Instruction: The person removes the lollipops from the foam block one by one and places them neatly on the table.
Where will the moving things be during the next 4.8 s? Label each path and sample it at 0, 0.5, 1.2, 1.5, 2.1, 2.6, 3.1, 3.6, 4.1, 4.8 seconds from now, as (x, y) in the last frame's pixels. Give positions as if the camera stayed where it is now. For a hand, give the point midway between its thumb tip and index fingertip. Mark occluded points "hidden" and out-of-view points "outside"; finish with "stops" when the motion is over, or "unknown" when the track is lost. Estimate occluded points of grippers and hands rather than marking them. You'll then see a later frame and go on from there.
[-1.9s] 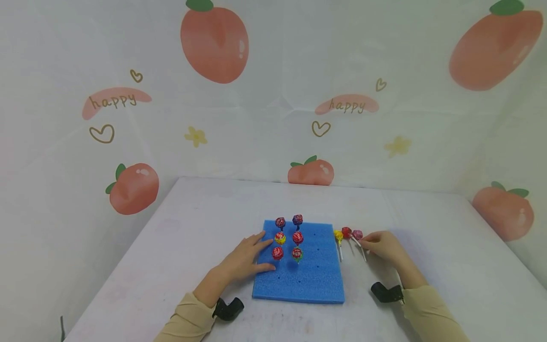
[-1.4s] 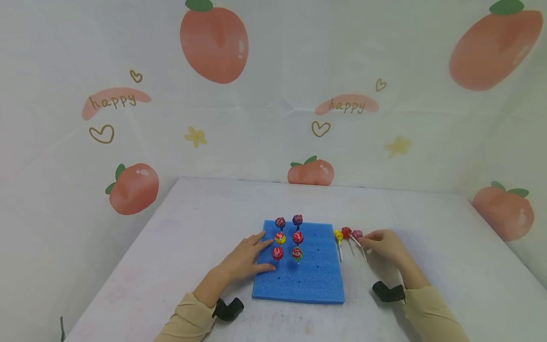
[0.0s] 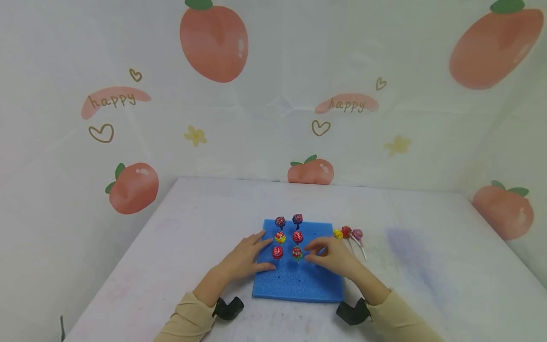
green lollipop: (297, 253) (297, 253) (297, 252) (299, 251) (303, 245) (309, 242) (317, 238) (325, 235) (336, 230) (349, 225)
right hand: (303, 257) (295, 262) (294, 262) (294, 259) (298, 255) (305, 253) (314, 250) (323, 247) (333, 241) (346, 237)

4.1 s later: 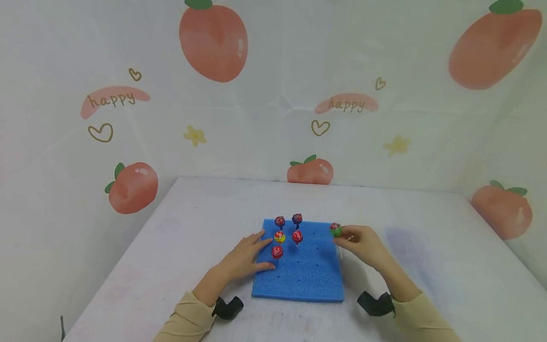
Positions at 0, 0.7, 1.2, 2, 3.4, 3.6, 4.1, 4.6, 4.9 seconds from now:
green lollipop: (336, 230) (348, 225) (357, 223) (366, 226) (370, 233) stops
right hand: (333, 241) (346, 237) (354, 235) (365, 237) (371, 245) stops

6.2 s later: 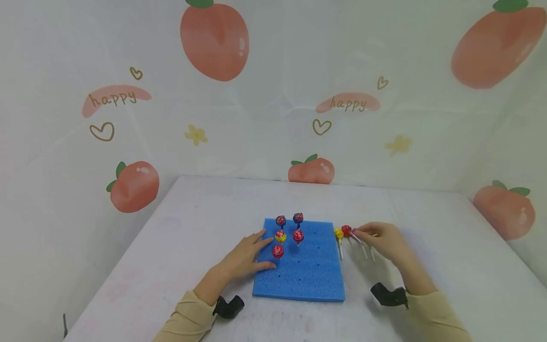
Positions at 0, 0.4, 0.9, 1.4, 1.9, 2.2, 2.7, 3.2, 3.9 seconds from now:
red lollipop: (298, 236) (298, 236) (298, 236) (298, 236) (298, 236) (299, 237) (300, 237) (303, 231) (314, 230)
right hand: (354, 235) (331, 237) (309, 243) (300, 245) (297, 246) (296, 247) (296, 245) (299, 241) (310, 241)

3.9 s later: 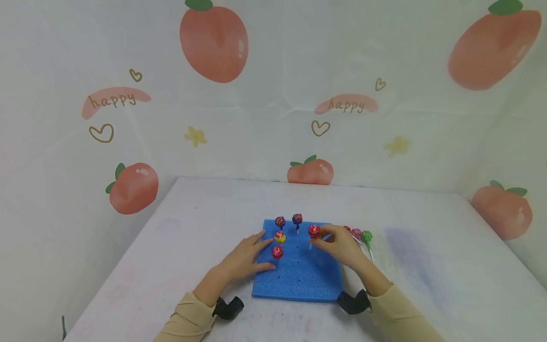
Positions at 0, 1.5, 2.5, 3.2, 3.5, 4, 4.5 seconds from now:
red lollipop: (314, 231) (336, 226) (356, 222) (371, 224) (373, 226) (378, 230) (380, 233)
right hand: (309, 242) (332, 237) (351, 235) (367, 237) (370, 239) (378, 243) (381, 245)

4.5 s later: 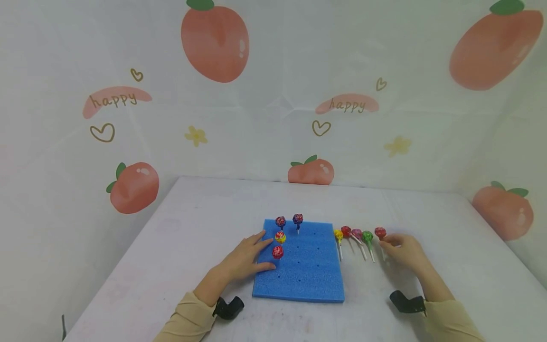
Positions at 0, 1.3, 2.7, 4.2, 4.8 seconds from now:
right hand: (382, 246) (382, 249) (382, 248) (319, 229) (298, 228)

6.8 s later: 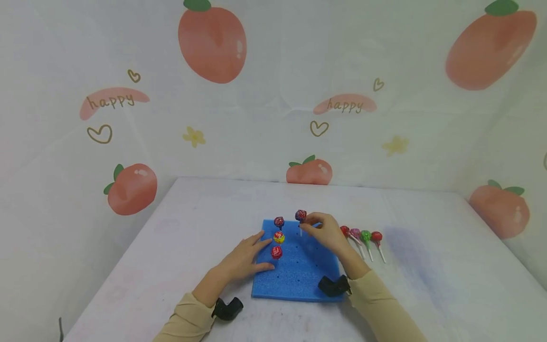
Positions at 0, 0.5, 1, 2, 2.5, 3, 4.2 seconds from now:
purple lollipop: (301, 217) (307, 218) (316, 218) (330, 221) (338, 221) (346, 220) (370, 222)
right hand: (299, 227) (306, 229) (314, 231) (330, 234) (339, 234) (348, 233) (372, 235)

